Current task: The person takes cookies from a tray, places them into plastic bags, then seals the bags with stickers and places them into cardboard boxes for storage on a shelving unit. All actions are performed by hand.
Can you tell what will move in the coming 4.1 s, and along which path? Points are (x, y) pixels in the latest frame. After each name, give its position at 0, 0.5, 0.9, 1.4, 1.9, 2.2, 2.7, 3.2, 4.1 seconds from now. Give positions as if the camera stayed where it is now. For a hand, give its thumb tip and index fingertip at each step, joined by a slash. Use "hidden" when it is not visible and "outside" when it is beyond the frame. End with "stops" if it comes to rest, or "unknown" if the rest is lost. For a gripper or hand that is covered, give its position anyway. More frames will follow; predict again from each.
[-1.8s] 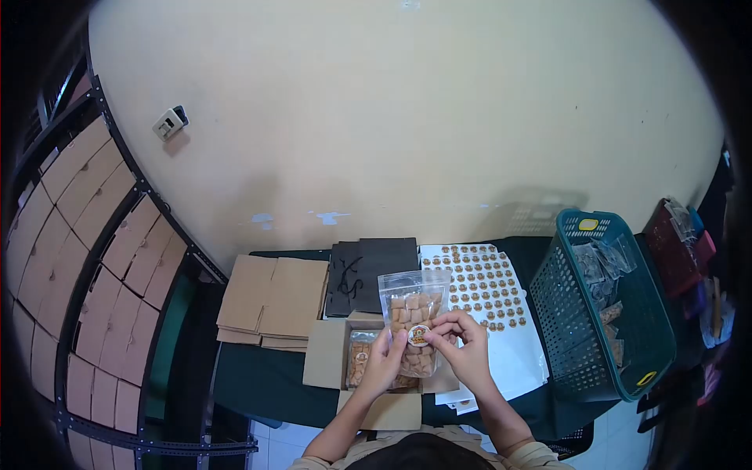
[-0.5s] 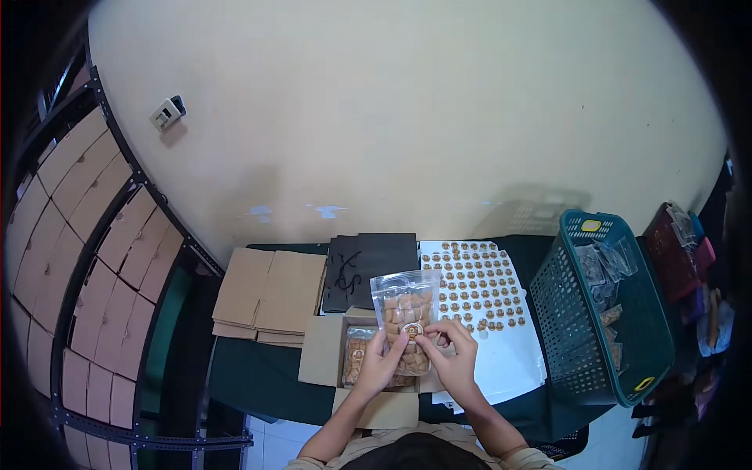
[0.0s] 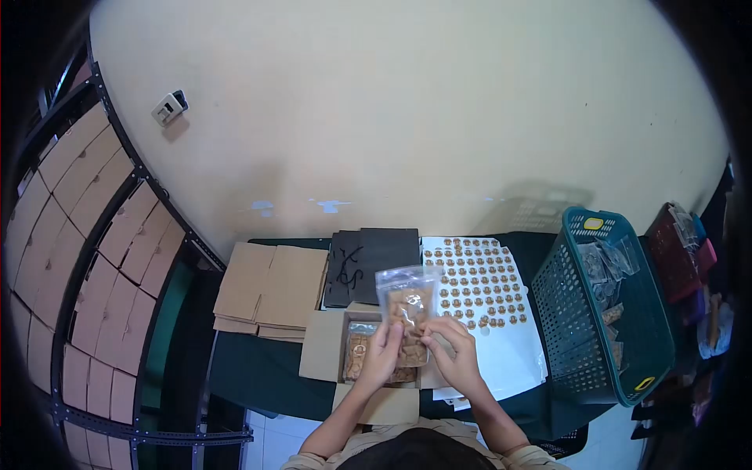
left hand: (399, 325)/(404, 319) (398, 326)/(408, 322) (414, 336)/(415, 320) (409, 332)/(409, 319) (403, 334)/(404, 321) (408, 341)/(406, 323) (404, 335)/(404, 322) (401, 328)/(404, 317) (412, 343)/(409, 325)
right hand: (427, 339)/(428, 333) (428, 339)/(430, 336) (430, 337)/(431, 332) (426, 336)/(429, 332) (418, 333)/(435, 312) (418, 334)/(424, 318) (414, 333)/(420, 320) (414, 333)/(422, 324) (419, 330)/(425, 318)

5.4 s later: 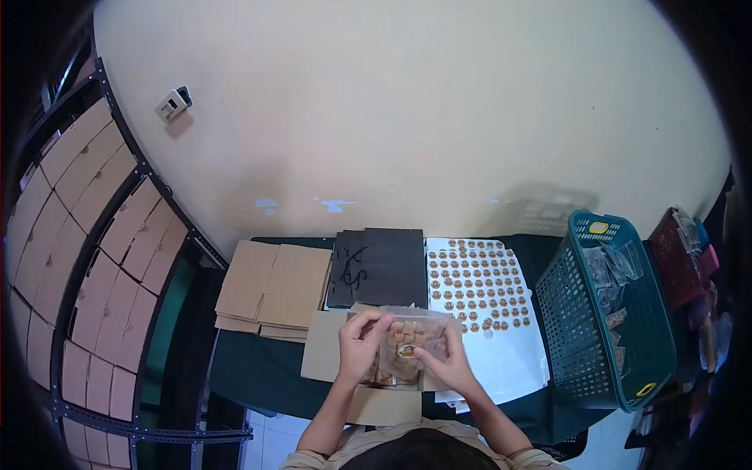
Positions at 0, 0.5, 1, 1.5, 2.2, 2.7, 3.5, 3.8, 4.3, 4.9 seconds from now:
clear zip bag of square cookies: (410, 343) (404, 355) (398, 349) (406, 329) (403, 362) (397, 361) (396, 341) (392, 350) (387, 353) (383, 351)
round logo sticker: (407, 351) (404, 357) (395, 357) hidden hidden hidden hidden (400, 351) (389, 350) (386, 350)
left hand: (388, 321)/(391, 318) (400, 337)/(401, 334) (383, 329)/(384, 326) (428, 356)/(421, 333) (396, 340)/(397, 339) (382, 339)/(384, 340) (381, 315)/(383, 319) (385, 302)/(399, 311) (370, 361)/(365, 352) (377, 368)/(372, 350)
right hand: (418, 350)/(427, 325) (417, 344)/(427, 339) (422, 342)/(427, 339) (428, 340)/(427, 333) (414, 353)/(424, 347) (415, 358)/(424, 352) (431, 350)/(430, 345) (403, 365)/(393, 343) (384, 367)/(391, 366) (382, 366)/(390, 349)

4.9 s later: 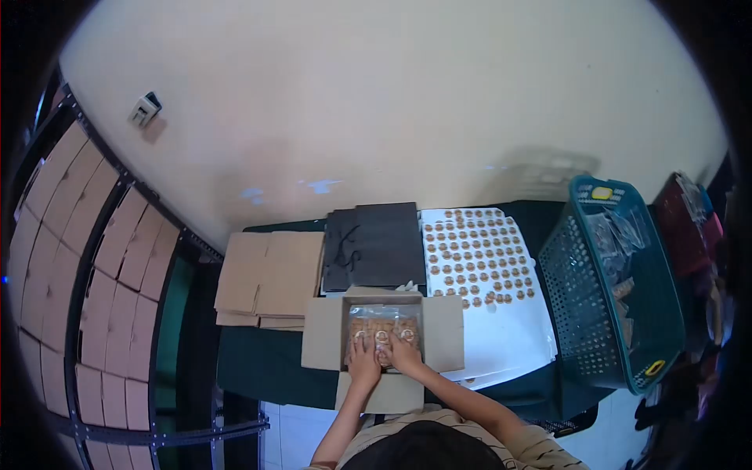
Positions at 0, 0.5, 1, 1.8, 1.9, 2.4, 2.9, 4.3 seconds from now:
clear zip bag of square cookies: (623, 288) (623, 288) (623, 288) (624, 290) (621, 290) (650, 297) (642, 333) (444, 327)
left hand: (378, 353)/(371, 334) (386, 353)/(373, 334) (564, 317)/(567, 296) (615, 334)/(620, 315) (615, 333)/(620, 313) (614, 335)/(620, 314) (628, 324)/(626, 313) (451, 353)/(449, 348)
right hand: (382, 350)/(390, 332) (534, 332)/(529, 344) (665, 329)/(660, 337) (626, 289)/(627, 284) (625, 289)/(625, 282) (655, 300)/(656, 296) (655, 340)/(653, 337) (463, 362)/(456, 356)

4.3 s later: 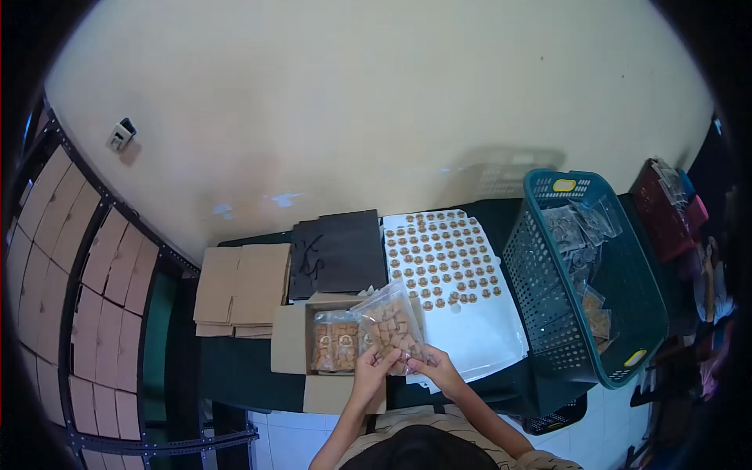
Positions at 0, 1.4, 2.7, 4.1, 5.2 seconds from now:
clear zip bag of square cookies: (390, 328) (325, 328) (336, 332) (342, 329) (347, 333)
round logo sticker: hidden (414, 305) (339, 344) (343, 337) (347, 341)
left hand: (397, 353)/(397, 348) (327, 344)/(327, 350) (329, 342)/(331, 348) (344, 346)/(343, 337) (341, 344)/(345, 336)
right hand: (411, 362)/(406, 356) (402, 314)/(408, 309) (345, 348)/(353, 333) (352, 342)/(361, 317) (352, 340)/(356, 327)

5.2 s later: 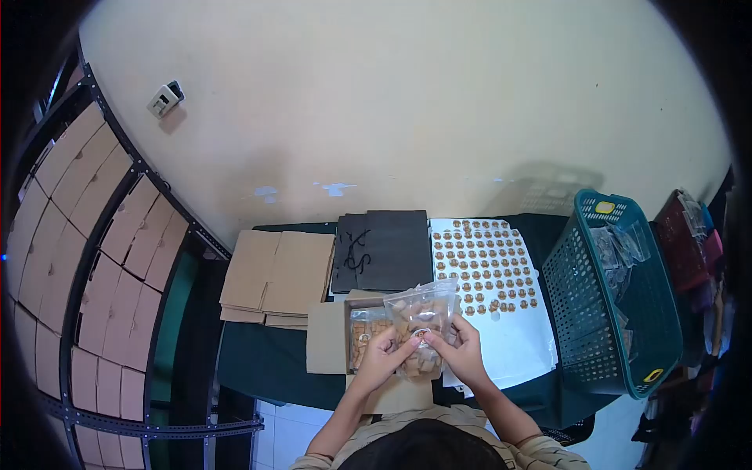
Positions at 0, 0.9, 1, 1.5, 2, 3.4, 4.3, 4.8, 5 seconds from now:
clear zip bag of square cookies: (421, 329) (419, 322) (418, 322) (413, 319) (430, 325) (422, 320) (411, 329) (407, 347) (401, 347)
round logo sticker: (421, 337) (419, 330) (417, 331) (413, 328) (428, 336) (419, 326) (415, 338) (411, 346) (403, 350)
left hand: (416, 340)/(418, 332) (412, 329)/(412, 316) (411, 325)/(410, 314) (403, 322)/(404, 311) (422, 344)/(420, 318) (413, 330)/(411, 310) (385, 306)/(388, 309) (414, 332)/(411, 328) (401, 328)/(398, 325)
right hand: (427, 337)/(430, 323) (420, 327)/(425, 309) (420, 326)/(425, 310) (422, 333)/(425, 317) (430, 329)/(437, 310) (424, 325)/(426, 302) (420, 335)/(425, 311) (426, 335)/(431, 330) (421, 339)/(429, 332)

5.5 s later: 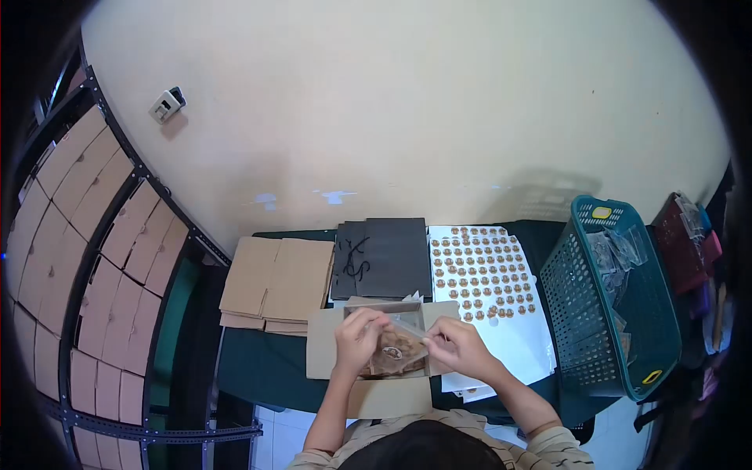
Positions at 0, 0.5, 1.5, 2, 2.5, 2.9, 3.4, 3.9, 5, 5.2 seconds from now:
clear zip bag of square cookies: (396, 347) (409, 329) (395, 336) (396, 339) (407, 338) (403, 339) (404, 339) (405, 340) (401, 327) (401, 327)
round logo sticker: (392, 351) hidden hidden (404, 341) stops
left hand: (383, 317)/(382, 320) (408, 339)/(407, 330) (372, 312)/(380, 315) (376, 293)/(391, 301) (393, 361)/(389, 341) (388, 355)/(385, 341) (395, 360)/(387, 342) (357, 347)/(342, 332) (374, 357)/(356, 333) (378, 357)/(366, 334)
right hand: (427, 344)/(434, 341) (415, 343)/(416, 325) (421, 341)/(425, 340) (414, 352)/(406, 336) (414, 350)/(421, 334) (413, 354)/(416, 335) (408, 355)/(412, 336) (415, 357)/(407, 342) (417, 362)/(439, 338) (430, 354)/(451, 335)

